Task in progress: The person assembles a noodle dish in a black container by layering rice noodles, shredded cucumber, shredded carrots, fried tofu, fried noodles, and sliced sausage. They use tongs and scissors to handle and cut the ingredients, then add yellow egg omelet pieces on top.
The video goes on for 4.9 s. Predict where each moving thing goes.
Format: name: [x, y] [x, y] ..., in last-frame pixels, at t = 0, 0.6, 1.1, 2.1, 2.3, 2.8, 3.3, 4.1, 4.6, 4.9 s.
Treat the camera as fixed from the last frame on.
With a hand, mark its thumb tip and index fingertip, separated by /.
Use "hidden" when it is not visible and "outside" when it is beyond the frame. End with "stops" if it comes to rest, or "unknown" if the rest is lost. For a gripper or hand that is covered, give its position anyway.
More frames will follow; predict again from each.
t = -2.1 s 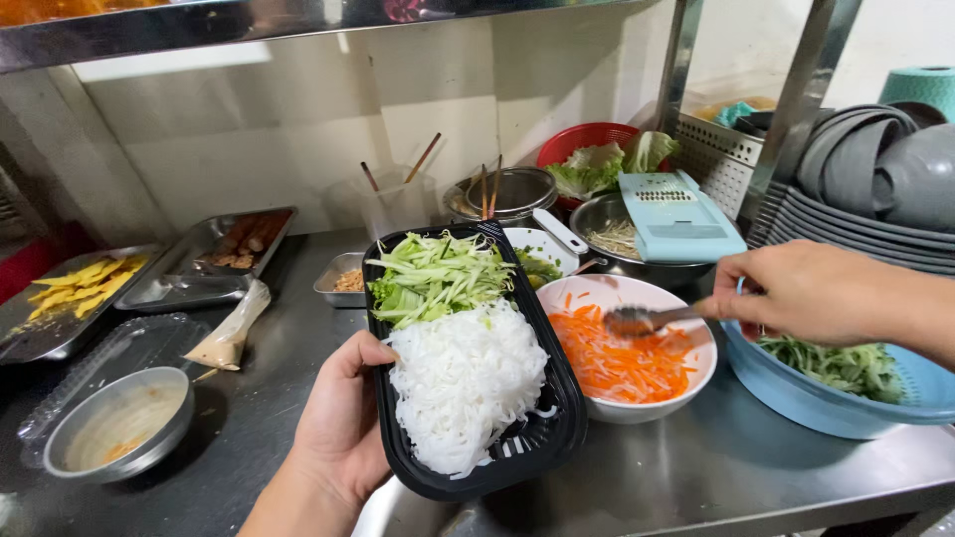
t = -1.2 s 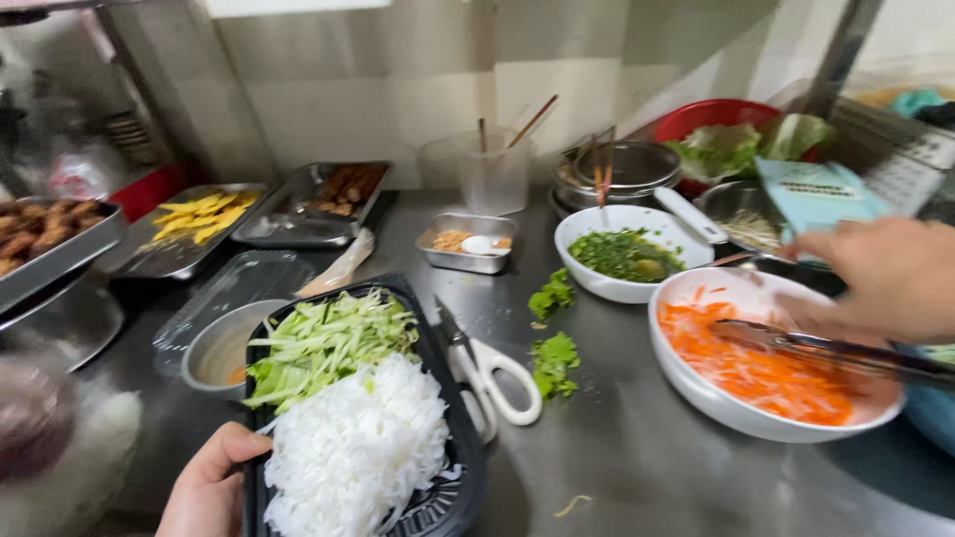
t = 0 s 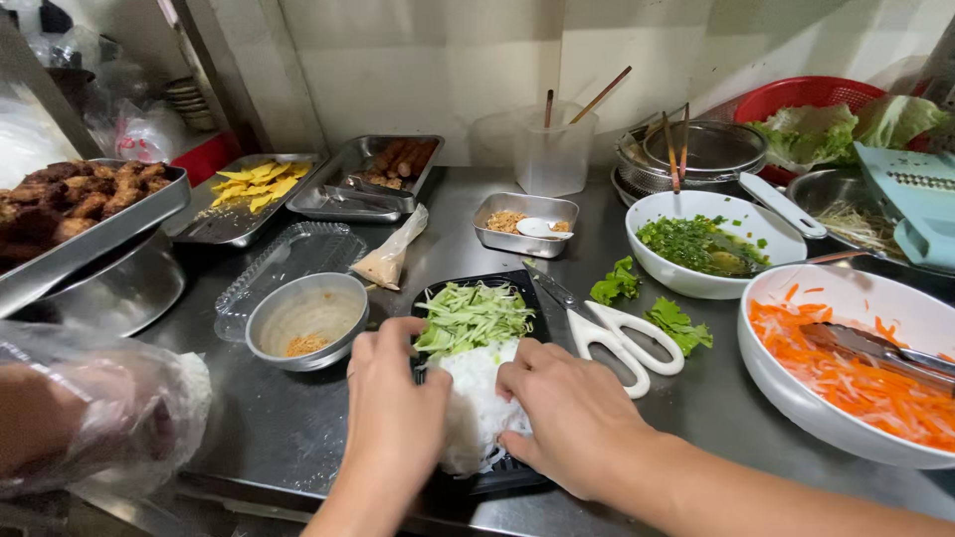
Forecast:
black container with rice noodles: [480, 380] [480, 380] [480, 380] [480, 380] [480, 380] [480, 380] [497, 365] [603, 363] [621, 345] [659, 316]
left hand: [435, 372]/[413, 322] [460, 404]/[462, 378] [453, 391]/[458, 384] [482, 439]/[457, 424] [479, 424]/[459, 417] [427, 391]/[441, 346] [413, 373]/[393, 361] [486, 329]/[562, 318] [513, 311]/[565, 323] [533, 286]/[577, 288]
right hand: [507, 441]/[507, 393] [536, 412]/[543, 380] [503, 423]/[484, 402] [518, 373]/[519, 358] [515, 420]/[511, 405] [507, 360]/[510, 340] [551, 396]/[565, 373] [650, 389]/[640, 376] [678, 374]/[644, 371] [856, 300]/[850, 262]

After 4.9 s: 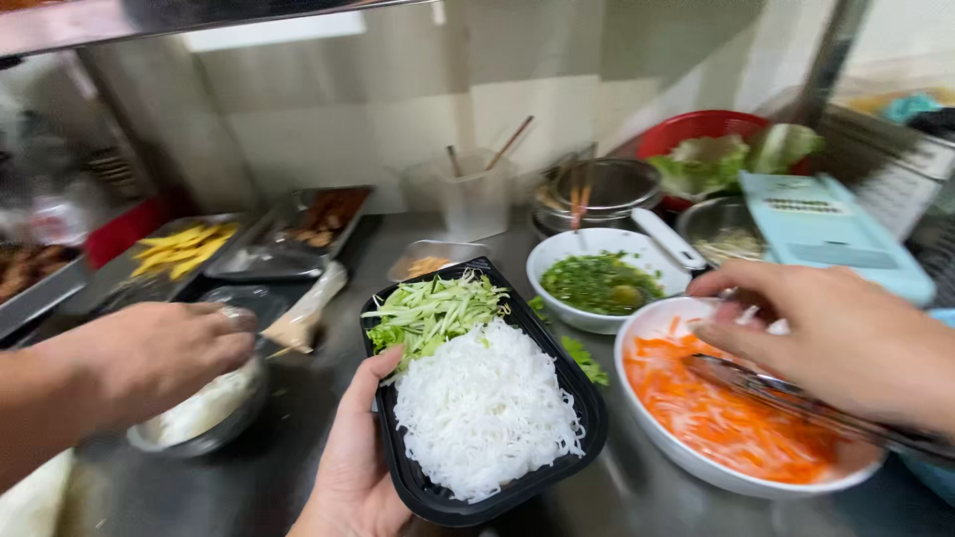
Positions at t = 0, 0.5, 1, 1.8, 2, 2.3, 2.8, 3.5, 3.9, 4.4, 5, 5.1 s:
black container with rice noodles: [480, 388] [570, 390] [611, 390] [620, 395] [623, 397] [629, 402] [633, 404] [666, 406] [616, 386] [585, 377] [573, 394] [559, 398]
slim metal tongs: [806, 406] [814, 367] [877, 423] [875, 384] [876, 378] [857, 370] [859, 296] [794, 251] [864, 251] [743, 280] [731, 199] [782, 221]
portion of shredded carrots: hidden hidden hidden hidden hidden [778, 383] [771, 314] [684, 281] [627, 268] [582, 262] [573, 284] [557, 291]
left hand: [394, 353]/[450, 347] [481, 332]/[542, 338] [520, 324]/[583, 335] [530, 323]/[592, 332] [531, 323]/[592, 334] [537, 326]/[599, 337] [540, 326]/[616, 345] [571, 328]/[653, 339] [527, 319]/[600, 323] [489, 321]/[577, 316] [489, 339]/[562, 334] [465, 350]/[527, 349]
right hand: [710, 336]/[709, 296] [868, 396]/[853, 376] [931, 459]/outside outside outside outside outside [886, 268]/[902, 269] outside [851, 281]/[864, 268] [846, 196]/[852, 226] [880, 237]/[887, 262]

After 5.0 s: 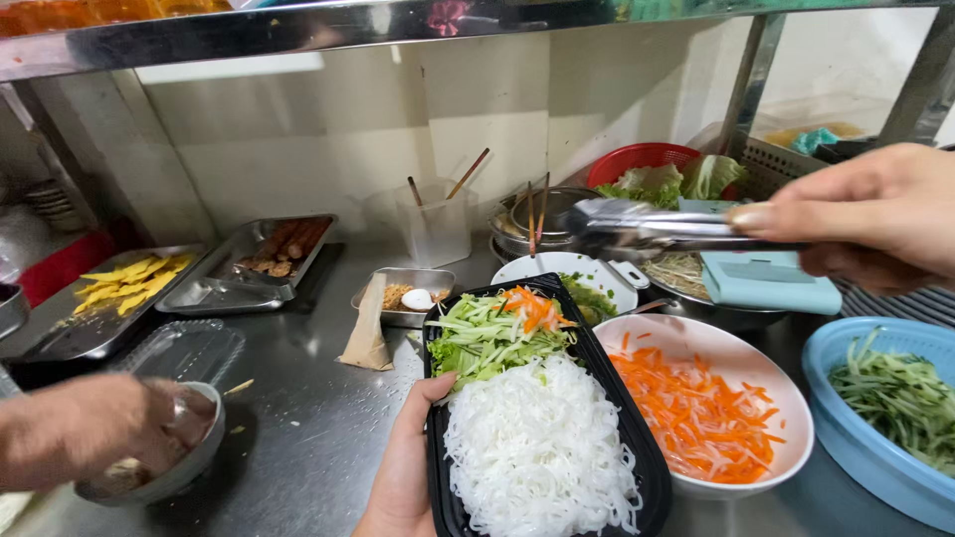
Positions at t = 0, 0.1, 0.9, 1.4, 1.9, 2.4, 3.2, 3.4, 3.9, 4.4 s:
black container with rice noodles: [540, 418] [527, 422] [374, 494] [343, 451] stops
slim metal tongs: [671, 227] [718, 246] [705, 368] [653, 381] stops
wide serrated metal tongs: [243, 288] [243, 288] [243, 288] [243, 288] [241, 297] [240, 299] [200, 245] [205, 245] [317, 204] [464, 238]
white-handled scissors: [447, 354] [447, 354] [447, 354] [447, 354] [447, 354] [410, 361] [466, 413] [474, 416] [494, 436] [494, 436]
portion of shredded carrots: [534, 310] [521, 317] [378, 404] [344, 404] stops
left hand: [455, 367]/[526, 359] [433, 380]/[494, 376] [297, 481]/[350, 468] [251, 443]/[202, 434] [270, 244]/[255, 268] [264, 296]/[243, 299] [201, 239]/[198, 253] [220, 247]/[214, 263] [348, 204]/[360, 225] [489, 235]/[499, 270]
right hand: [768, 222]/[776, 249] [801, 258]/[809, 280] [765, 387]/[768, 368] [609, 319]/[606, 300] [474, 457]/[481, 406] [469, 448]/[485, 409] [496, 469]/[488, 404] [494, 453]/[503, 405] [473, 245]/[477, 278] [603, 272]/[614, 236]

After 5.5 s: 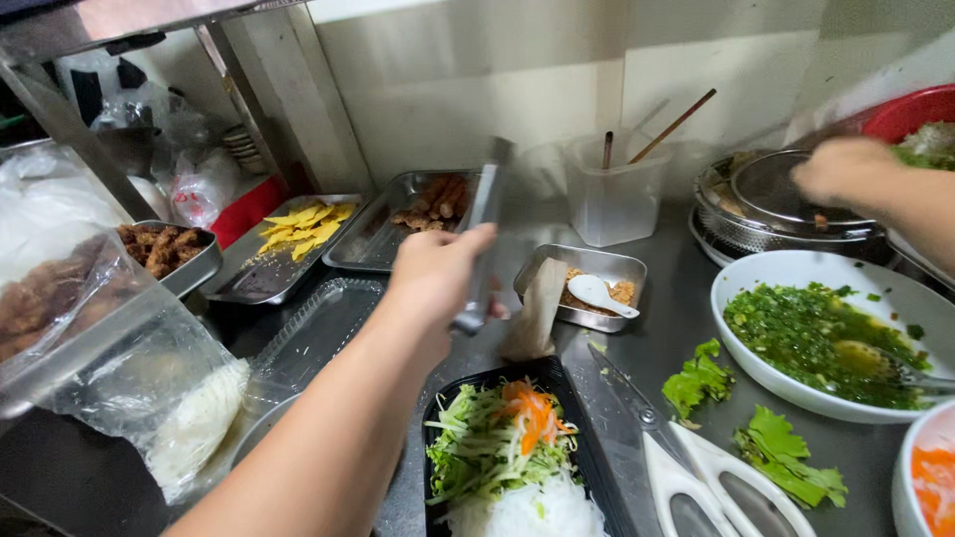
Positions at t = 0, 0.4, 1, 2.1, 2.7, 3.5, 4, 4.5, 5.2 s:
wide serrated metal tongs: [483, 236] [370, 252] [354, 285] outside outside [852, 192] outside [668, 504] [939, 200]
pair of wooden chopsticks: [523, 219] [441, 228] [408, 330] hidden hidden [435, 392] stops
mesh strainer with white handle: [798, 191] [798, 191] hidden [868, 179] [837, 139] [608, 198] [469, 196] [409, 228] [477, 200]
fried tofu piece: hidden hidden hidden hidden hidden [754, 181] [687, 199] [562, 496] [588, 536]
left hand: [488, 225]/[490, 253] [375, 239]/[383, 265] [353, 266]/[367, 294] outside [941, 148]/outside [607, 276]/[610, 289] [456, 299]/[468, 300] [393, 353]/[398, 387] [458, 312]/[474, 310]
right hand: [795, 174]/[825, 178] [489, 267]/[489, 221] [426, 293]/[433, 267] outside outside [843, 186]/[849, 209] [918, 232]/[937, 261] outside/[734, 476] [893, 196]/[912, 233]

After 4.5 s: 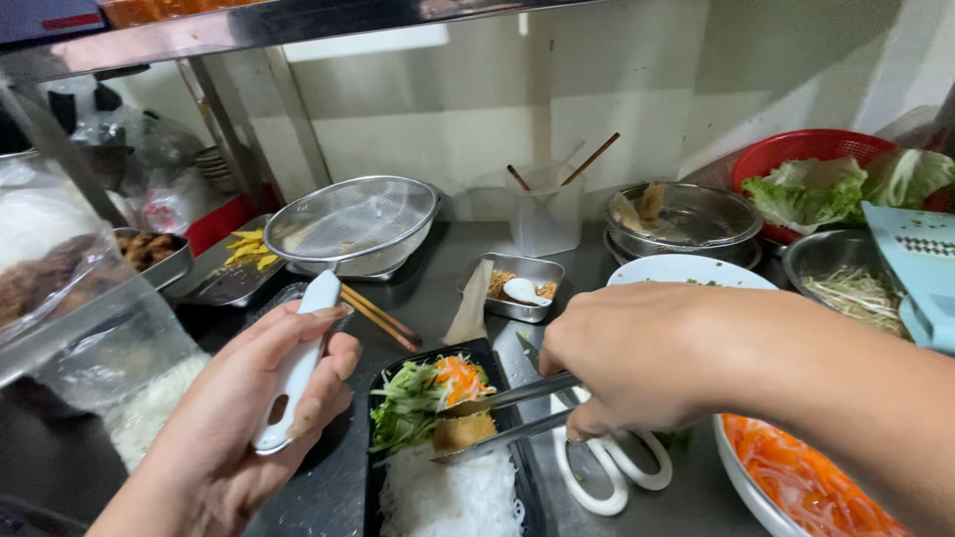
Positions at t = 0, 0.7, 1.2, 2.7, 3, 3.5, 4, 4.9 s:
wide serrated metal tongs: [522, 410] [762, 217] [715, 213] [519, 526] [539, 536] [548, 482] [778, 202] [696, 244]
mesh strainer with white handle: [352, 228] [407, 203] [427, 190] [288, 310] [284, 309] [315, 302] [434, 251] [368, 251]
fried tofu piece: [464, 433] [477, 463] stops
fried tofu piece: [651, 203] [651, 203] [651, 211] [426, 460] [423, 477] [421, 452] stops
fried tofu piece: hidden hidden hidden hidden hidden hidden [669, 209] [550, 236]
left hand: [327, 309]/[330, 336] [381, 283]/[395, 284] [401, 267]/[407, 272] [253, 409]/[256, 415] [252, 409]/[256, 412] [284, 402]/[287, 409] [404, 349]/[402, 351] [340, 345]/[347, 350]
right hand: [574, 444]/[572, 392] [733, 214]/[748, 242] [700, 215]/[712, 236] outside outside outside/[627, 529] [760, 213]/[790, 221] [730, 262]/[730, 254]

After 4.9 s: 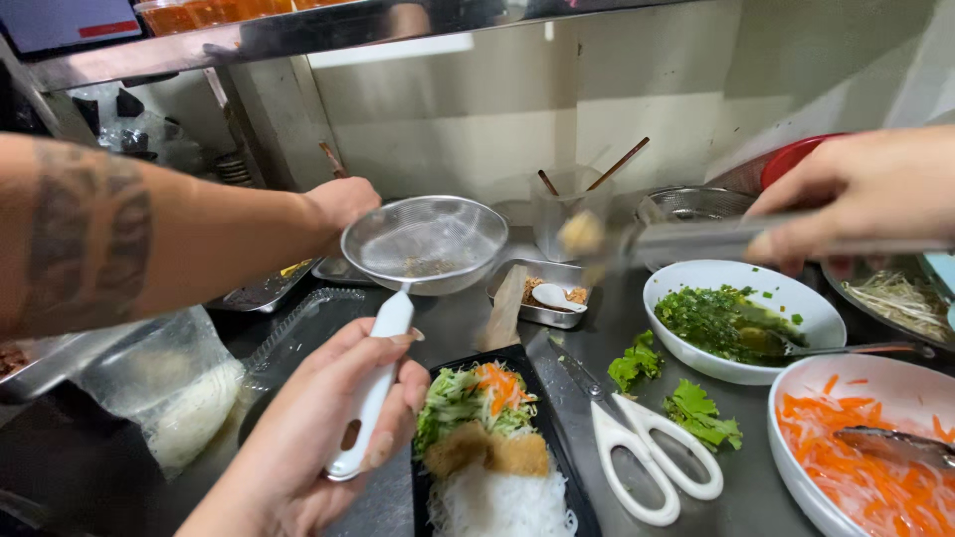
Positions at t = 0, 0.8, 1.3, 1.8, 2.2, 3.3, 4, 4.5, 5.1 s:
wide serrated metal tongs: [731, 239] [569, 418] [808, 188] [763, 204] [692, 342] [621, 477] [614, 391] outside [838, 215]
mesh strainer with white handle: [424, 245] [407, 290] [483, 237] [463, 241] [459, 245] [419, 273] [440, 247] [731, 158] [721, 212]
fried tofu piece: [582, 233] [464, 476] [453, 478] [453, 478] [453, 478] [453, 478] [453, 478] hidden hidden
fried tofu piece: hidden hidden hidden [685, 220] [558, 391] outside outside hidden hidden
left hand: [399, 336]/[404, 341] [371, 391]/[384, 394] [442, 336]/[449, 339] [421, 340]/[435, 343] [408, 360]/[414, 367] [371, 391]/[394, 388] [399, 355]/[410, 363] [710, 191]/[713, 207] [597, 234]/[576, 226]
right hand: [768, 255]/[765, 247] [652, 436]/[599, 366] [790, 232]/[776, 221] [747, 237]/[738, 229] [794, 348]/[740, 310] [693, 510]/[645, 427] [678, 406]/[657, 357] outside [818, 221]/[815, 240]

